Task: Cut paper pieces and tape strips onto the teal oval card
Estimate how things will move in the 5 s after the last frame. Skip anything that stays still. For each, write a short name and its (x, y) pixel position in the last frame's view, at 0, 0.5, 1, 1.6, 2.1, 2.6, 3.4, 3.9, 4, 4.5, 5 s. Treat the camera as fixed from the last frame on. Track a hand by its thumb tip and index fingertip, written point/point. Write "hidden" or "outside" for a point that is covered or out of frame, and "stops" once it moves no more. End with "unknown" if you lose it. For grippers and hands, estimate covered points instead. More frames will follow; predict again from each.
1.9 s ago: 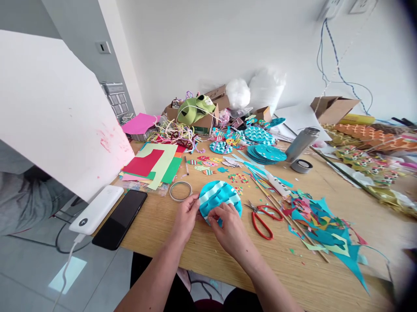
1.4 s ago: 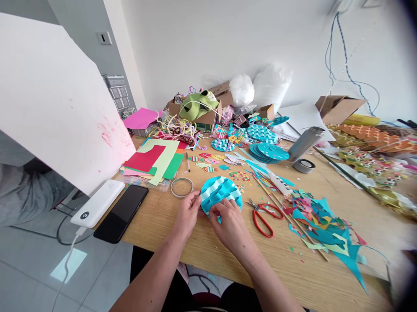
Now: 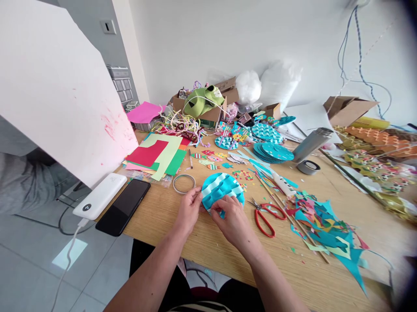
teal oval card with wavy strips: (223, 194) (223, 194) (223, 194) (222, 193) (223, 192) (223, 192) (224, 202) (231, 208) (235, 204) (233, 212) (227, 220)
left hand: (206, 193)/(206, 188) (206, 193)/(206, 188) (207, 193)/(206, 188) (206, 194)/(205, 188) (206, 193)/(207, 188) (206, 193)/(206, 188) (202, 193)/(202, 189) (206, 193)/(208, 189) (209, 197)/(211, 189) (214, 209)/(211, 191) (195, 196)/(196, 191)
right hand: (214, 209)/(212, 214) (213, 208)/(212, 214) (212, 208)/(212, 213) (212, 208)/(213, 213) (212, 208)/(213, 211) (213, 206)/(214, 213) (250, 190)/(244, 188) (258, 203)/(251, 208) (263, 204)/(255, 206) (264, 212)/(256, 222) (261, 219)/(264, 220)

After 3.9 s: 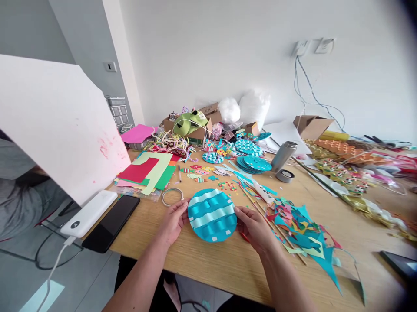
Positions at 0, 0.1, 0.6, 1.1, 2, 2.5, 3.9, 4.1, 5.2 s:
teal oval card with wavy strips: (212, 215) (215, 211) (214, 219) (210, 228) stops
thin white tape roll: (172, 197) (172, 197) (172, 197) (174, 198) (198, 181) (197, 186) (197, 191) (192, 187) (195, 188)
red-handled scissors: (244, 232) (244, 232) (244, 232) (245, 225) (246, 224) (248, 219) (214, 190) (218, 186) (211, 202)
left hand: (190, 202)/(193, 199) (191, 205)/(195, 199) (197, 216)/(196, 201) (181, 206)/(182, 202) (200, 186)/(199, 188) (200, 193)/(200, 194) (200, 195)/(201, 195) (195, 190)/(195, 192) (197, 190)/(196, 192)
right hand: (233, 207)/(230, 213) (237, 208)/(232, 211) (239, 215)/(235, 227) (243, 226)/(247, 227) (247, 222)/(250, 219) (251, 217)/(251, 220) (212, 188)/(214, 188) (213, 185)/(216, 186) (201, 201)/(212, 206)

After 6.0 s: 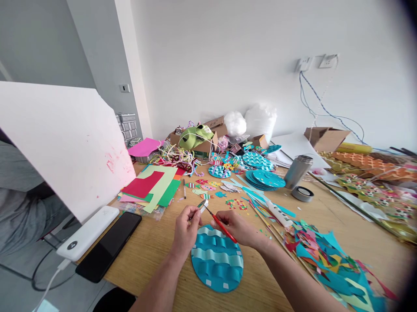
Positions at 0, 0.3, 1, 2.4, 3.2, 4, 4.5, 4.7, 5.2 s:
thin white tape roll: (200, 209) (200, 209) (199, 207) (179, 216) stops
red-handled scissors: (220, 224) (220, 224) (218, 221) (215, 234) (267, 258) (280, 257) stops
small white tape piece: hidden hidden hidden (199, 221) (207, 222) (215, 228) (215, 231) (217, 227) (214, 224)
left hand: (201, 210)/(201, 214) (201, 211)/(201, 213) (199, 210)/(200, 213) (200, 218)/(200, 219) (208, 222)/(207, 222) (214, 227)/(213, 229) (215, 227)/(215, 226) (212, 223)/(211, 216) (214, 225)/(211, 217)
right hand: (208, 224)/(223, 230) (208, 224)/(223, 230) (212, 221)/(220, 225) (217, 229)/(221, 232) (271, 254)/(276, 264) (219, 226)/(218, 229) (221, 229)/(220, 232) (222, 227)/(221, 231) (216, 227)/(216, 232)

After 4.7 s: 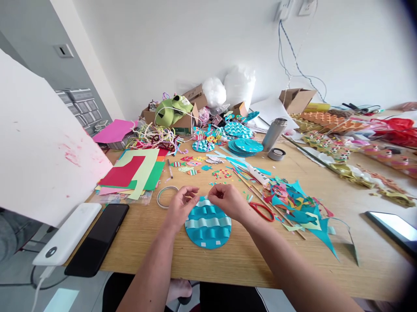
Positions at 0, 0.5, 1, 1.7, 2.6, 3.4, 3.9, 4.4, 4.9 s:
teal oval card with wavy strips: (208, 224) (208, 224) (208, 224) (208, 224) (213, 221) (215, 234) (212, 231) stops
small white tape piece: (206, 199) (203, 199) (208, 203) (214, 200) (233, 202) (227, 210) (216, 227) (214, 226) (213, 225)
left hand: (201, 197)/(199, 190) (203, 198)/(199, 191) (203, 199)/(199, 196) (203, 199)/(201, 190) (187, 214)/(189, 209) (200, 248)/(198, 211) (200, 246)/(193, 206) stops
right hand: (210, 199)/(210, 202) (205, 200)/(205, 204) (212, 200)/(212, 205) (216, 198)/(217, 202) (237, 202)/(236, 209) (233, 212)/(231, 218) (223, 229)/(222, 236) stops

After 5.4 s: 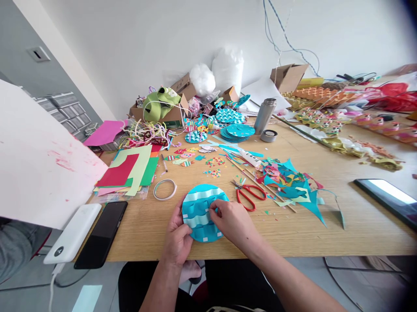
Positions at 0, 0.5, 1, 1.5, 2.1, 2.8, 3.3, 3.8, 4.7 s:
thin white tape roll: (165, 189) (165, 189) (165, 189) (165, 189) (165, 189) (165, 189) (166, 189) (179, 162) (202, 169)
red-handled scissors: (248, 193) (248, 193) (248, 193) (248, 193) (248, 193) (248, 193) (244, 195) (248, 174) (221, 167)
small white tape piece: (208, 210) (209, 209) (209, 208) (201, 205) (203, 206) (200, 204) (196, 205) stops
left hand: (194, 230)/(187, 197) (195, 228)/(186, 196) (194, 228)/(185, 196) (188, 225)/(179, 194) (189, 226)/(181, 195) (181, 214)/(176, 195) (173, 193)/(173, 194) (182, 170)/(182, 171) (209, 178)/(210, 177)
right hand: (214, 209)/(212, 214) (214, 209)/(212, 213) (213, 207)/(214, 212) (213, 207)/(208, 206) (212, 219)/(204, 209) (232, 190)/(229, 190) (247, 194)/(250, 195) (245, 173)/(244, 174) (218, 168)/(220, 160)

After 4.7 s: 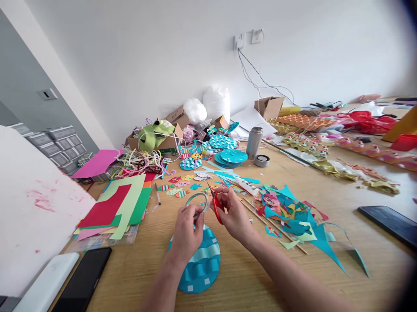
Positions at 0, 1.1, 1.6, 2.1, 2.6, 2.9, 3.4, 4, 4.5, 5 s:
thin white tape roll: (197, 205) (189, 205) (193, 207) (194, 208) (194, 208) (194, 209) (194, 209) (194, 209) (193, 208) (160, 211)
red-handled scissors: (216, 205) (216, 220) (216, 222) (217, 223) (216, 222) (217, 222) (217, 222) (216, 222) stops
left hand: (205, 215)/(206, 215) (191, 204)/(192, 200) (195, 205)/(196, 201) (196, 207)/(198, 203) (196, 207)/(198, 203) (196, 207)/(198, 204) (196, 206)/(198, 204) (196, 207)/(199, 203) (195, 207)/(198, 202) (167, 214)/(169, 211)
right hand: (213, 204)/(215, 194) (203, 217)/(214, 212) (201, 222)/(213, 217) (200, 221)/(214, 218) (201, 221)/(215, 217) (200, 220)/(215, 218) (200, 221)/(215, 217) (202, 220)/(218, 216) (206, 213)/(218, 213) (209, 215)/(216, 214)

